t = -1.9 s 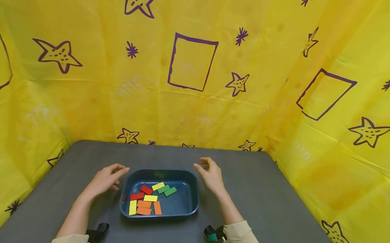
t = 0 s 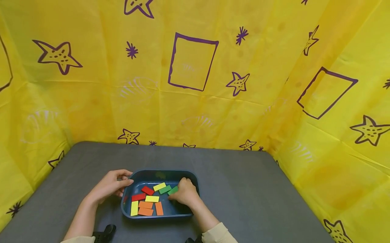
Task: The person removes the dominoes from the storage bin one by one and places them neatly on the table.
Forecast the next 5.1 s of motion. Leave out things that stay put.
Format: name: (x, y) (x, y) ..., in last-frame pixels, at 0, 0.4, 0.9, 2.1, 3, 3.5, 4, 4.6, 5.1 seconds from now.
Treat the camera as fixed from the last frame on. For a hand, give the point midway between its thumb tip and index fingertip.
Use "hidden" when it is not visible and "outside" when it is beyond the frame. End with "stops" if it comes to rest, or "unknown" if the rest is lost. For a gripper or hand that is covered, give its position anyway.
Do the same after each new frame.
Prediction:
green domino: (173, 190) (176, 185) (179, 175) (200, 170) (201, 173) stops
right hand: (171, 193) (173, 189) (177, 177) (199, 172) (199, 175) (199, 175) (199, 174) (195, 166) (181, 164)

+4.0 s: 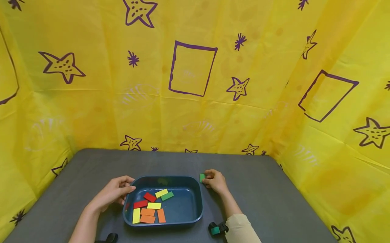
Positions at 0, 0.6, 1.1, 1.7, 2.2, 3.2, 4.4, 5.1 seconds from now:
green domino: (167, 196) (167, 196) (167, 196) (167, 196) (166, 196) (167, 200) (169, 183) (183, 170)
right hand: (201, 178) (197, 171) (183, 169) (164, 187) (164, 196) (166, 204) (168, 187) (181, 173)

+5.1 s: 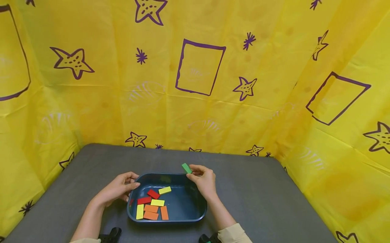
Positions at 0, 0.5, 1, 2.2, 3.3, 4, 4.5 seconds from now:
green domino: (187, 169) (200, 165) (210, 167) (213, 177) stops
right hand: (185, 171) (198, 168) (209, 170) (212, 180) (210, 182) (211, 177) (207, 172)

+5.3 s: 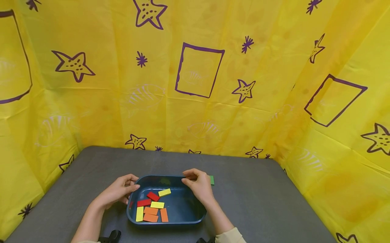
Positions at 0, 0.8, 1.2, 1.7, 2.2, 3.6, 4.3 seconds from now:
yellow domino: (165, 192) (165, 192) (164, 193) (166, 195) (166, 190) (189, 170) (216, 167)
right hand: (180, 178) (163, 192) (164, 195) (165, 196) (166, 193) (188, 174) (216, 171)

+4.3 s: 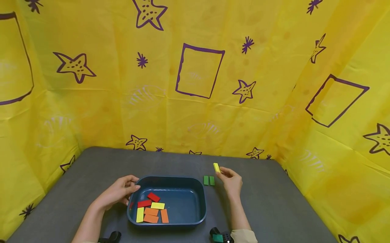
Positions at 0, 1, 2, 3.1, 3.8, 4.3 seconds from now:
yellow domino: (216, 167) (218, 180) (218, 180) hidden (218, 181) (218, 181)
right hand: (216, 172) (218, 184) (217, 184) (205, 173) (173, 186) (161, 209)

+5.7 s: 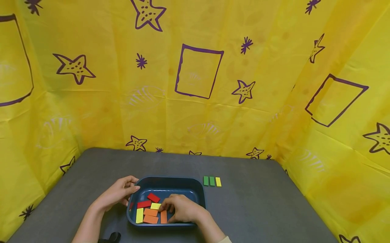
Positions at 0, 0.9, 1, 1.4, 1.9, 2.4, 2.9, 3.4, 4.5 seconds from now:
orange domino: (164, 217) (166, 209) (168, 208) (176, 198) (192, 183) (211, 176) (222, 178) (225, 182) (224, 182)
right hand: (160, 221) (164, 213) (166, 211) (174, 201) (190, 186) (209, 179) (221, 180) (224, 184) (223, 184)

